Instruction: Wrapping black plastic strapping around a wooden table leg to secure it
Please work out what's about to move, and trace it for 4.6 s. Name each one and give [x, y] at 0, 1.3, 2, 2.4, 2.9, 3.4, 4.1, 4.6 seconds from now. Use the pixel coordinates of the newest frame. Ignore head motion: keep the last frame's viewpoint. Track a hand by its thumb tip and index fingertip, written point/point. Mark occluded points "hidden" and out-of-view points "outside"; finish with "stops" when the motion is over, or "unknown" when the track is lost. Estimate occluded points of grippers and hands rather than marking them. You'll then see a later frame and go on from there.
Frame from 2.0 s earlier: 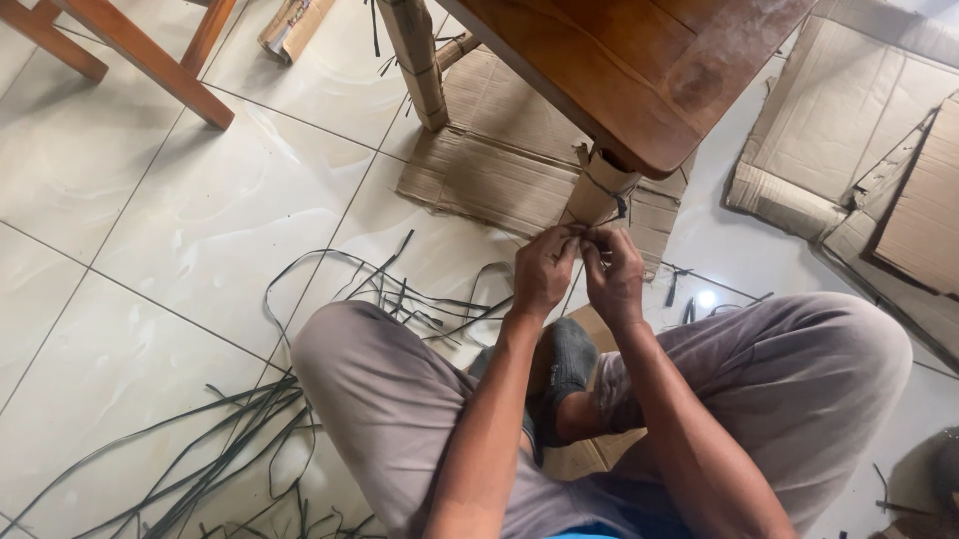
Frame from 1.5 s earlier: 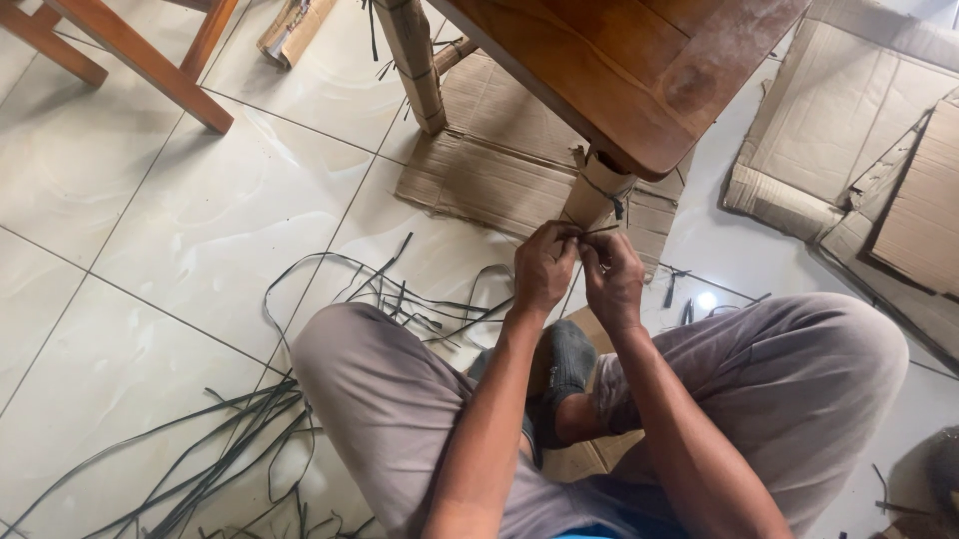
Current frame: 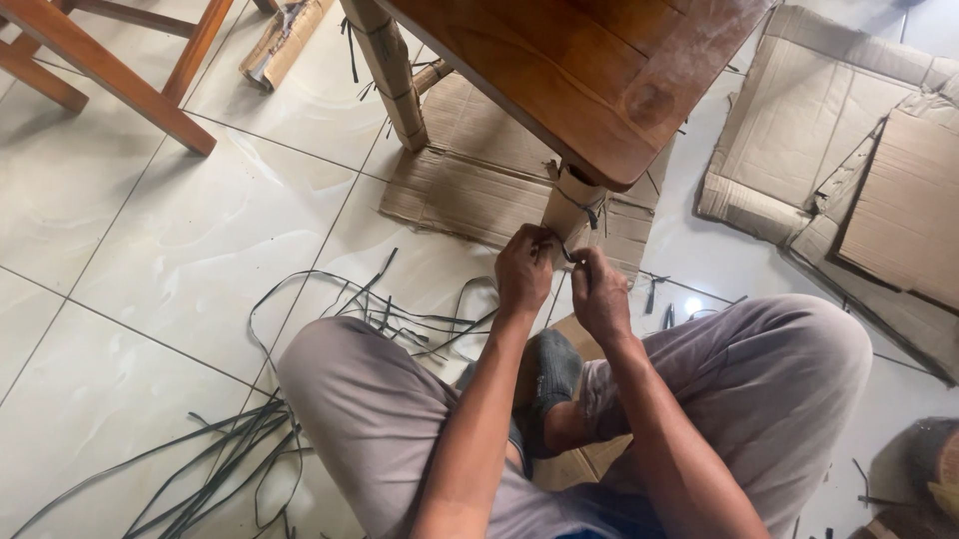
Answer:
black plastic strap piece: hidden hidden hidden hidden hidden [375, 402] [366, 355] [407, 318]
left hand: [548, 240]/[552, 239] [530, 322]/[528, 311] [460, 355]/[459, 341] [400, 384]/[400, 373] [385, 409]/[389, 402] [361, 388]/[353, 386] [340, 349]/[338, 341] [436, 321]/[436, 325]
right hand: [577, 270]/[570, 258] [553, 307]/[552, 305] [508, 347]/[508, 341] [469, 369]/[470, 364] [441, 381]/[443, 379] [435, 383]/[438, 380] [404, 342]/[404, 361] [429, 338]/[433, 319]

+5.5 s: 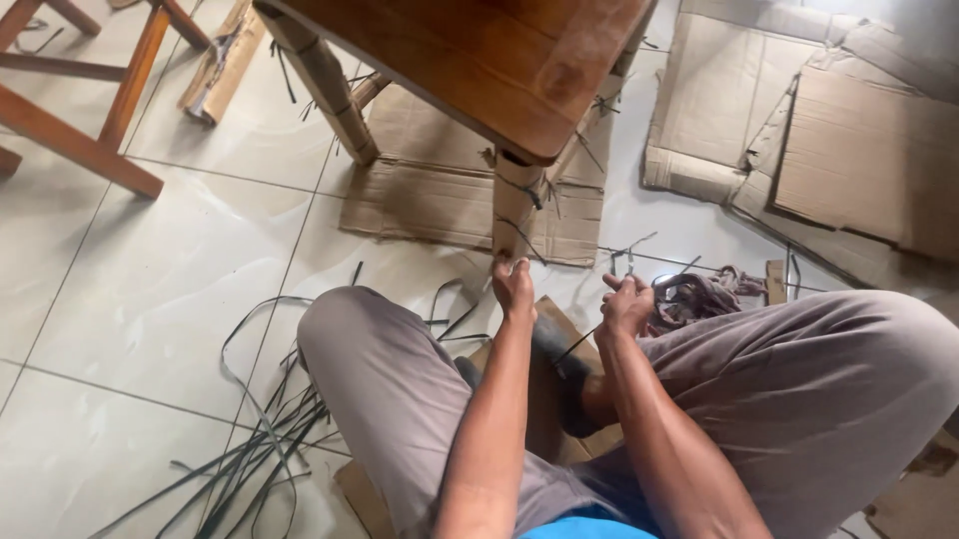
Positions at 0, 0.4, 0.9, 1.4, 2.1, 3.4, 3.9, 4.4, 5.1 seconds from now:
black plastic strap piece: [547, 292] [540, 269] [514, 260] [519, 265] [506, 246] [496, 262] [495, 267] stops
left hand: [524, 260]/[512, 252] [516, 259]/[510, 250] [488, 224]/[491, 223] [504, 230]/[511, 220] [485, 221]/[490, 221] [500, 257]/[497, 262] [507, 265]/[504, 269] [501, 264]/[504, 269] [498, 280]/[504, 272]
right hand: [631, 278]/[635, 277] [579, 253]/[586, 246] [528, 238]/[522, 227] [531, 251]/[530, 263] [534, 248]/[530, 258] [514, 287]/[510, 284] [504, 292]/[501, 290] [522, 262]/[513, 256] [505, 259]/[509, 254]

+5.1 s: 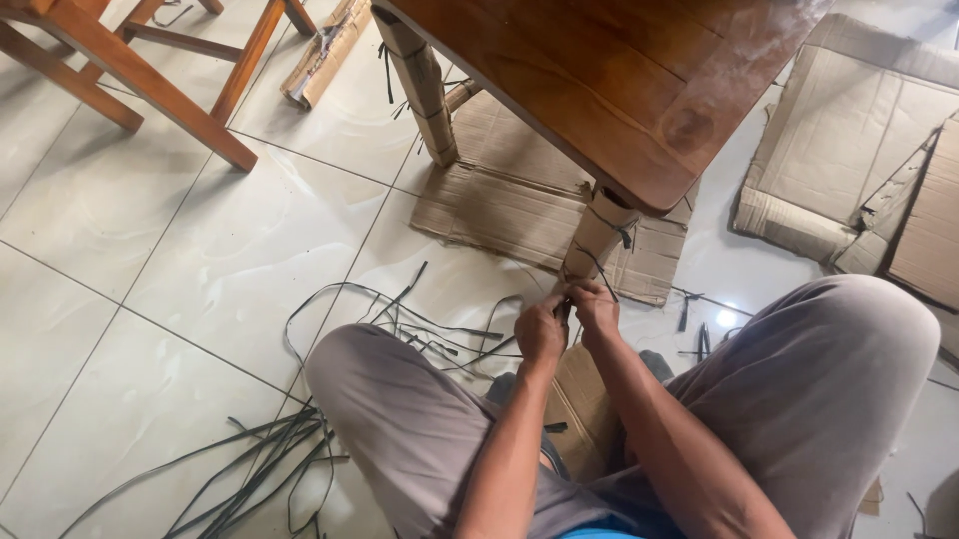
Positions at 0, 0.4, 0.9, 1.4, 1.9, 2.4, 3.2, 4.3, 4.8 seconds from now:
black plastic strap piece: [562, 296] [566, 301] [568, 288] [572, 296] [574, 297] [576, 298] [575, 288] [572, 279] [567, 281]
left hand: [560, 309]/[566, 301] [558, 306]/[559, 308] [573, 287]/[568, 291] [566, 284]/[577, 291] [565, 279]/[581, 296] [576, 304]/[575, 301] [553, 288]/[554, 294] [554, 264]/[556, 269] [545, 262]/[551, 270]
right hand: [567, 286]/[571, 282] [576, 293]/[576, 291] [580, 299]/[581, 295] [582, 297]/[580, 303] [580, 300]/[583, 309] [588, 298]/[588, 299] [621, 283]/[621, 282] [604, 278]/[597, 286] [606, 282]/[598, 292]

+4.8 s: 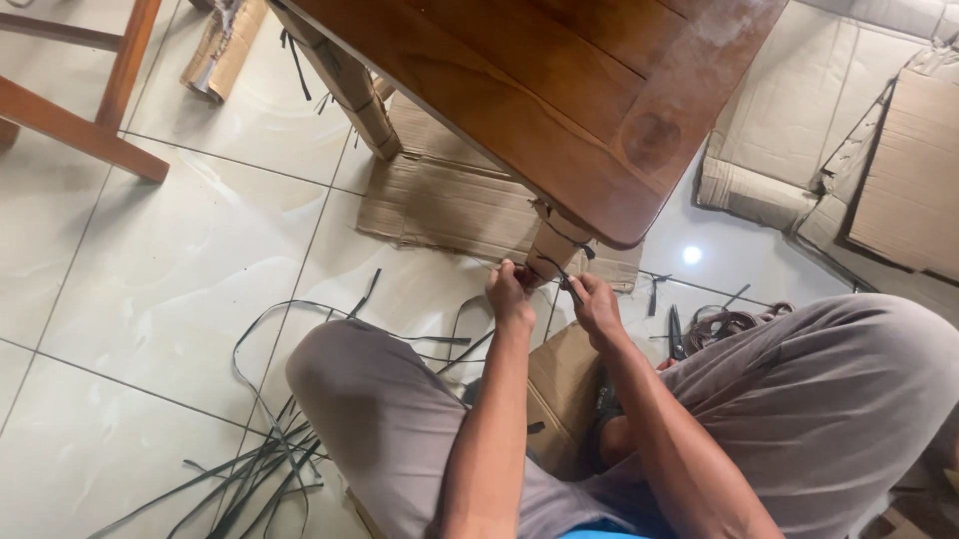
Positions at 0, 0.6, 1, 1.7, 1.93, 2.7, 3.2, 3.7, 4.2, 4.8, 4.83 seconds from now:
left hand: [508, 260]/[514, 268] [535, 279]/[525, 286] [533, 281]/[507, 269] [530, 287]/[525, 286] [534, 274]/[533, 273] [543, 282]/[536, 280] [539, 278]/[535, 281] [535, 288]/[538, 281] [545, 287]/[544, 285] stops
right hand: [572, 279]/[564, 289] [570, 291]/[563, 296] [569, 294]/[565, 288] [559, 294]/[555, 285] [552, 299]/[549, 289] [551, 293]/[545, 290] [545, 293]/[545, 298] [545, 290]/[539, 290] [547, 289]/[549, 286] [552, 283]/[558, 283] [553, 283]/[558, 283]

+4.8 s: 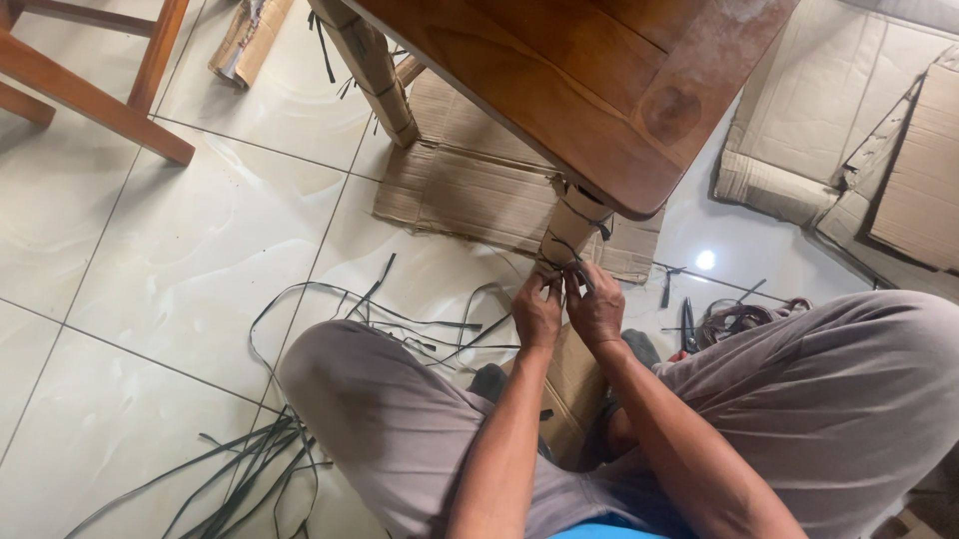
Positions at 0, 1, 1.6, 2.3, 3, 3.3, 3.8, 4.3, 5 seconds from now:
left hand: [561, 279]/[560, 277] [558, 274]/[556, 274] [556, 275]/[554, 274] [551, 272]/[544, 272] [552, 271]/[544, 267] [551, 272]/[542, 267] [553, 277]/[553, 279] [550, 275]/[549, 278] [539, 268]/[537, 265]

